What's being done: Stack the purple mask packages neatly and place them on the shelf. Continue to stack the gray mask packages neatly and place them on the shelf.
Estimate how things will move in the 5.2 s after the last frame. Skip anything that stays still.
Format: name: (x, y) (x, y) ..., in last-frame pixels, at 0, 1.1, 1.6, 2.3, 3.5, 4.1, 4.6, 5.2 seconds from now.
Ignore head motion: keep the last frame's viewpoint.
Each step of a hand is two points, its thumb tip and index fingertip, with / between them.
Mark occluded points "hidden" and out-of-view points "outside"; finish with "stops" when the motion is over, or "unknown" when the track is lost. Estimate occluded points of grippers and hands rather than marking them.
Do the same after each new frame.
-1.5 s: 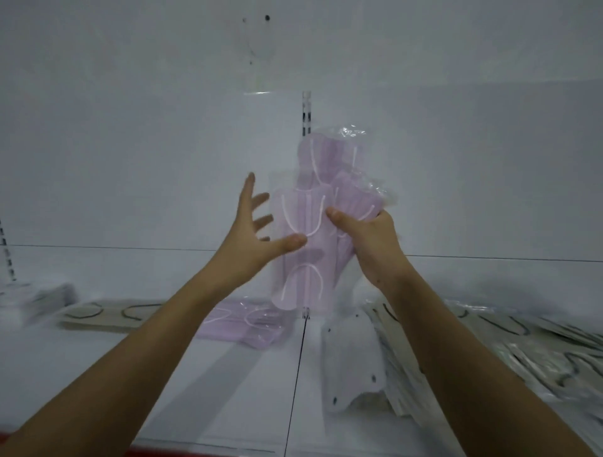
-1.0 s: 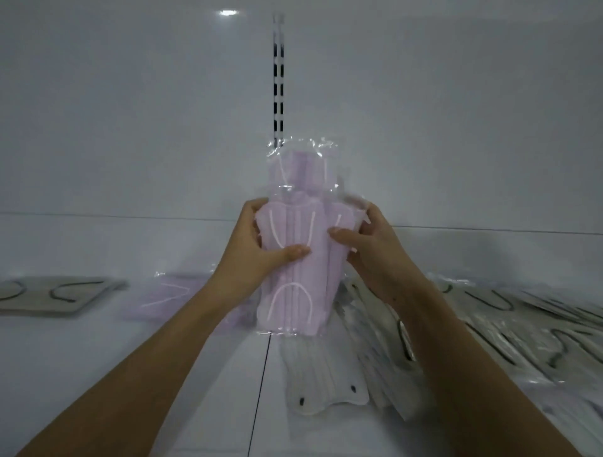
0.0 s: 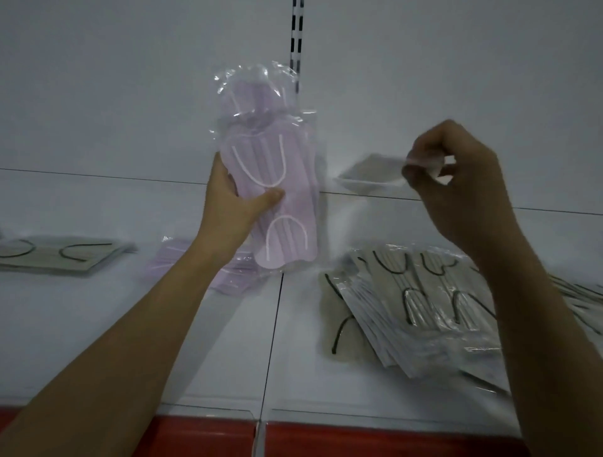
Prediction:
bunch of purple mask packages: (269, 174) (212, 263) (171, 179) (195, 211) (208, 260) (211, 265) stops
stack of gray mask packages: hidden hidden hidden hidden hidden (345, 298) (340, 314) (377, 204)
left hand: (280, 193)/(248, 151) (239, 259)/(208, 196) (202, 171)/(185, 152) (162, 217)/(161, 188) (197, 284)/(220, 240) (265, 240)/(269, 236) (375, 310)/(373, 270) (360, 202)/(386, 194)
right hand: (407, 170)/(411, 161) (255, 203)/(273, 197) (237, 224)/(254, 213) (233, 220)/(267, 192) (238, 235)/(256, 227) (340, 238)/(365, 240) (375, 290)/(367, 251) (437, 289)/(422, 261)

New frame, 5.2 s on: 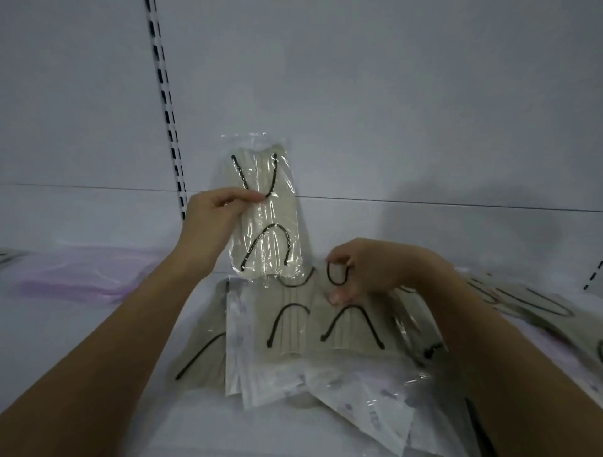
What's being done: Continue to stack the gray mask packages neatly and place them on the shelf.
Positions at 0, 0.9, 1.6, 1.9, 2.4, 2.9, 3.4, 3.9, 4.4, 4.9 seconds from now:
stack of gray mask packages: (264, 209) (224, 184) (218, 189) (277, 214) (236, 196) (245, 192) (189, 176) (261, 201) (287, 206) (288, 220)
gray mask package: hidden (310, 319) (338, 228) (282, 228) hidden hidden hidden hidden hidden hidden
left hand: (245, 207)/(264, 198) (217, 192)/(235, 178) (215, 180)/(237, 180) (280, 214)/(277, 215) (233, 202)/(255, 197) (246, 190)/(243, 190) (190, 188)/(212, 177) (271, 198)/(244, 224) (273, 202)/(224, 139) (299, 224)/(275, 181)
right hand: (329, 301)/(328, 268) (289, 292)/(298, 253) (350, 190)/(355, 161) (333, 180)/(341, 171) (322, 271)/(318, 265) (318, 189)/(324, 198) (276, 256)/(281, 250) (292, 204)/(297, 181) (299, 217)/(300, 192) (312, 168)/(301, 173)

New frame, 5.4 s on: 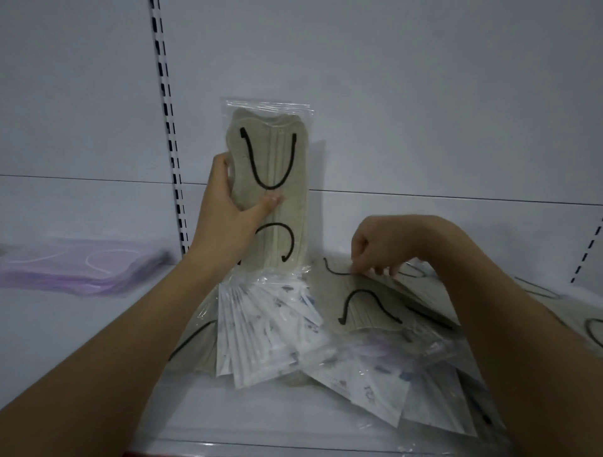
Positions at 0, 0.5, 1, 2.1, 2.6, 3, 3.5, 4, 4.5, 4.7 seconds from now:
stack of gray mask packages: (269, 193) (297, 185) (261, 193) (277, 187) (283, 177) (291, 200) (268, 178) (282, 193) (284, 191) (292, 195)
left hand: (281, 189)/(255, 163) (313, 216)/(292, 159) (257, 197)/(237, 158) (260, 201)/(263, 151) (273, 177)/(258, 142) (298, 209)/(272, 173) (279, 188)/(246, 159) (293, 191)/(271, 166) (295, 203)/(281, 161) (323, 224)/(302, 178)
right hand: (350, 270)/(366, 271) (321, 159)/(318, 169) (308, 277)/(341, 271) (286, 192)/(295, 177) (298, 185)/(300, 162) (309, 146)/(297, 166) (356, 291)/(382, 282) (327, 169)/(338, 177) (327, 159)/(340, 167) (311, 161)/(313, 167)

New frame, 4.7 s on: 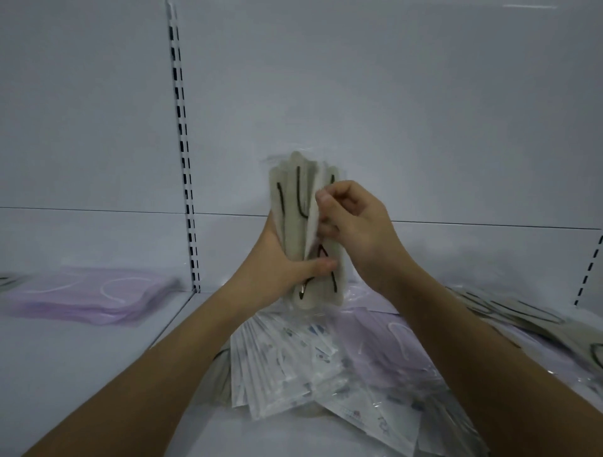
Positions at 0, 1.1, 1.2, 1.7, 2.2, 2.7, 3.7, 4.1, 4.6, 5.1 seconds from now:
stack of gray mask packages: (301, 226) (307, 229) (307, 230) (280, 179) (437, 183) (432, 220) (386, 200) (425, 224) (487, 209) (482, 236)
small bunch of gray mask packages: hidden hidden hidden hidden hidden (596, 336) (572, 268) (578, 223) (561, 210) hidden
left hand: (331, 253)/(310, 209) (317, 247)/(281, 195) (319, 249)/(292, 208) (307, 192)/(260, 153) (458, 193)/(418, 162) (453, 223)/(416, 196) (402, 210)/(364, 178) (442, 233)/(405, 194) (490, 240)/(450, 197) (486, 255)/(445, 211)
right hand: (318, 195)/(321, 200) (324, 195)/(318, 205) (330, 190)/(317, 206) (418, 171)/(415, 180) (540, 320)/(518, 283) (514, 213)/(511, 187) (526, 239)/(518, 238) (557, 196)/(530, 194) (516, 212)/(521, 182) (521, 217)/(486, 210)

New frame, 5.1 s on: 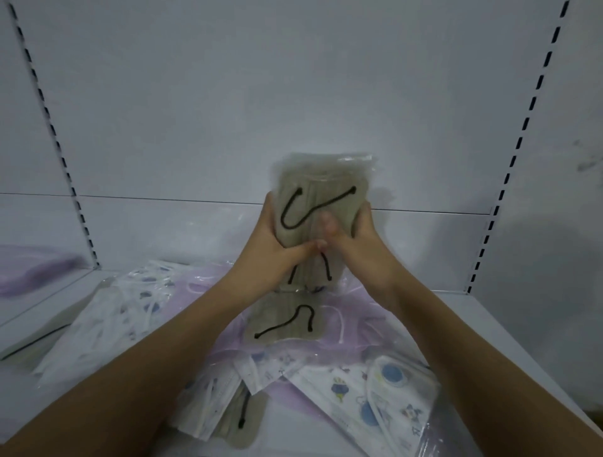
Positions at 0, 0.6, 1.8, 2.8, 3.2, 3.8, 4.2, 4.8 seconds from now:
stack of gray mask packages: (318, 224) (229, 170) (305, 227) (301, 215) (258, 168) (21, 190) outside outside
left hand: (323, 243)/(297, 197) (248, 185)/(195, 155) (320, 224)/(291, 192) (317, 229)/(289, 196) (286, 186)/(239, 162) outside outside outside
right hand: (323, 208)/(333, 196) (284, 303)/(293, 268) (323, 225)/(339, 221) (318, 214)/(318, 215) (298, 231)/(313, 205) (8, 225)/(101, 191) outside outside

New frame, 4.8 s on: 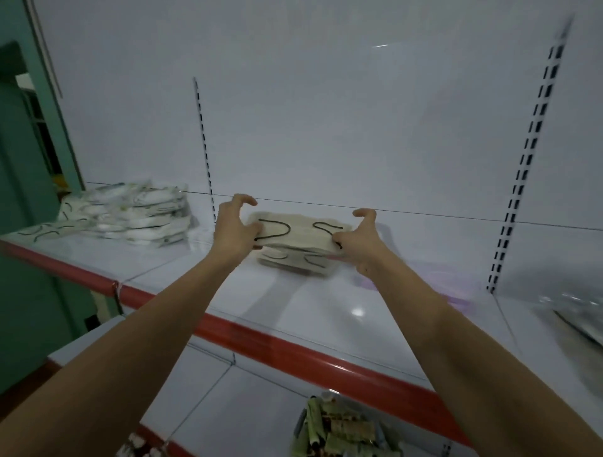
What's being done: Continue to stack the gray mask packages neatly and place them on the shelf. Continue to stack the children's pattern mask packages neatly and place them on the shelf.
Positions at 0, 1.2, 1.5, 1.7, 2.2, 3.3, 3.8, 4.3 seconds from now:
stack of gray mask packages: (297, 233) (316, 252) (318, 257) (316, 258) (313, 258) (297, 250) stops
left hand: (258, 223)/(259, 207) (285, 261)/(299, 232) (285, 264)/(296, 232) (279, 266)/(294, 229) (279, 252)/(288, 234) (337, 257)/(329, 267) outside outside
right hand: (335, 242)/(350, 214) (298, 257)/(307, 236) (308, 263)/(312, 242) (303, 272)/(308, 240) (306, 258)/(311, 236) (344, 279)/(357, 299) outside outside

